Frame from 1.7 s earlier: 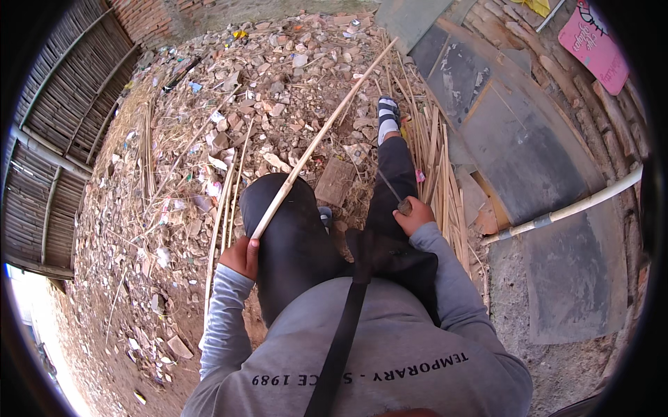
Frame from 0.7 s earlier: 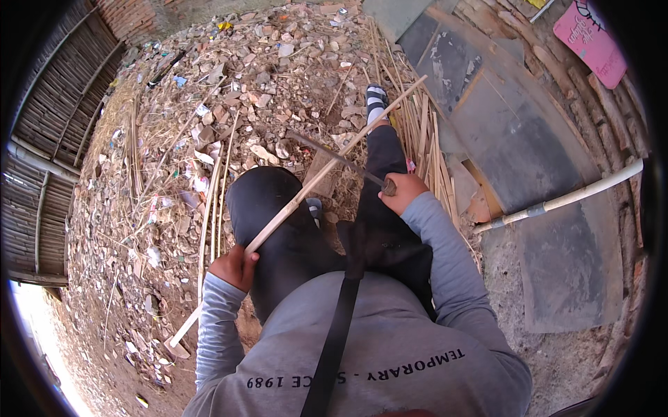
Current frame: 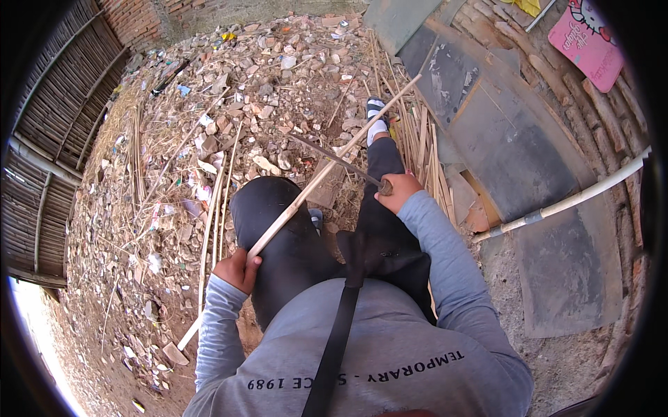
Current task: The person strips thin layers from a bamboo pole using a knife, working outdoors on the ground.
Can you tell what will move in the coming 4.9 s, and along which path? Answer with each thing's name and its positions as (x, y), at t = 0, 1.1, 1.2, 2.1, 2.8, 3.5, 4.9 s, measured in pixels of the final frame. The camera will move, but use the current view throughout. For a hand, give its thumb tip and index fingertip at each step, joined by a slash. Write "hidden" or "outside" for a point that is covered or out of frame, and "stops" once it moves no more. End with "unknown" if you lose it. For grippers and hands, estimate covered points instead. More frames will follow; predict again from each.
long pale bamboo strip: (303, 197) (305, 213) stops
long-bladed knife: (343, 164) (344, 172) (358, 172) (355, 169) (369, 162) stops

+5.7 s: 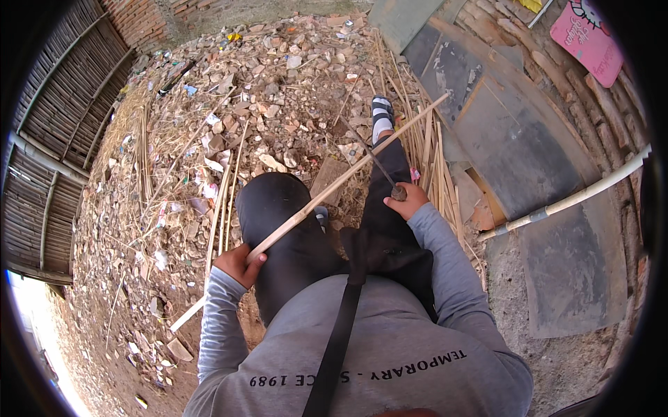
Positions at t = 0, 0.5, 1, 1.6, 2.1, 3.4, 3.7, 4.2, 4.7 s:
right hand: (385, 201)/(395, 187) (384, 202)/(394, 187) (384, 201)/(394, 187) (385, 203)/(393, 189) (384, 202)/(394, 190) (385, 204)/(396, 191) (386, 203)/(395, 192) (397, 193)/(407, 188) (401, 196)/(412, 187)

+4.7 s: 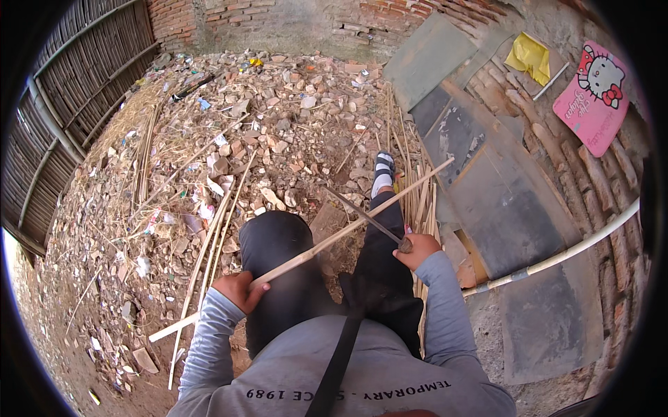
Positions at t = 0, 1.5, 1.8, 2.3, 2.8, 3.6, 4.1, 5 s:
long-bladed knife: (372, 220) (388, 222) (388, 227) (386, 225) (389, 224) (389, 226) (388, 226) (385, 219)
right hand: (399, 251)/(409, 243) (398, 256)/(407, 251) (396, 258)/(407, 253) (396, 258)/(405, 253) (396, 258)/(405, 253) (393, 260)/(401, 254) (389, 261)/(396, 254) (400, 259)/(408, 252)

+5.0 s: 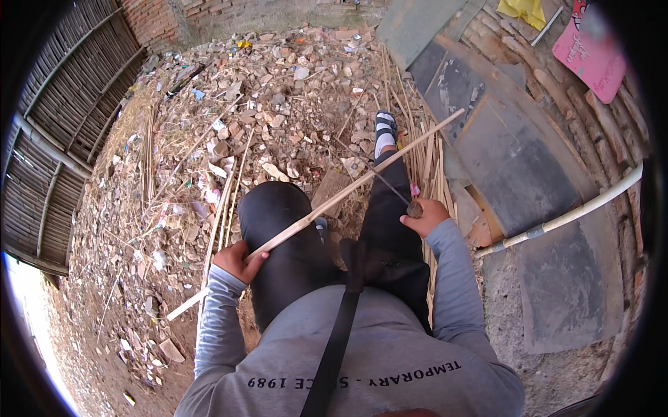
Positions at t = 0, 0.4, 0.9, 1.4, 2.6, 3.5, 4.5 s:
long-bladed knife: (382, 178) (377, 176) (377, 176) (385, 172) (374, 180) (367, 181) (375, 176)

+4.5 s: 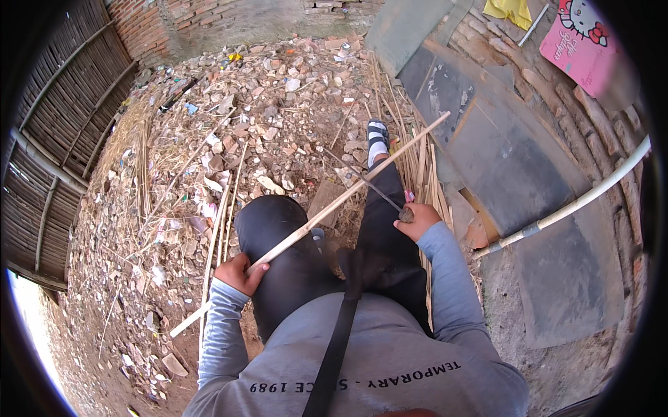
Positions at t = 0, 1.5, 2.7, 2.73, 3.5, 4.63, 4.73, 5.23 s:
long-bladed knife: (371, 186) (380, 185) (382, 192) stops
right hand: (397, 224)/(406, 213) (399, 224)/(407, 215) (392, 230)/(400, 222) (392, 230)/(400, 223) (388, 236)/(395, 224) (387, 238)/(393, 230) (387, 238)/(394, 230) unknown

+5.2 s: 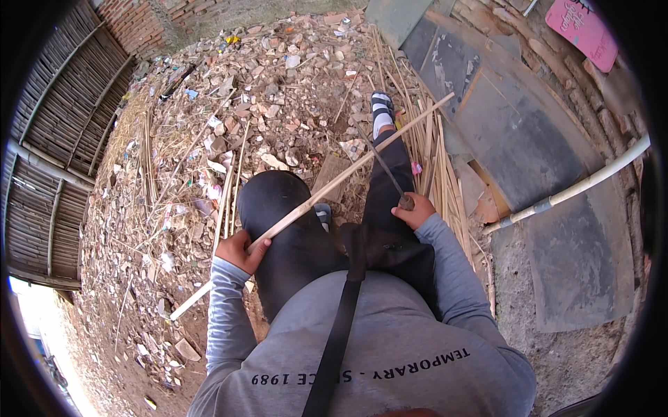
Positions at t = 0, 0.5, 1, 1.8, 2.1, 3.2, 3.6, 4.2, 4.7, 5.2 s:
long pale bamboo strip: (314, 199) (315, 199) (314, 199) (318, 202) (317, 201) (299, 178) (308, 171) (333, 163) (338, 166) (323, 176)
long-bladed knife: (385, 168) (385, 169) (389, 170) (372, 163) (370, 161) (331, 111) (327, 108) (349, 102) (359, 128) (370, 120)
left hand: (268, 242)/(247, 249) (268, 242)/(246, 249) (268, 242)/(246, 249) (272, 248)/(249, 252) (272, 246)/(251, 251) (264, 240)/(248, 240) (268, 235)/(253, 239) (302, 214)/(286, 220) (301, 210)/(288, 213) (309, 201)/(298, 202)

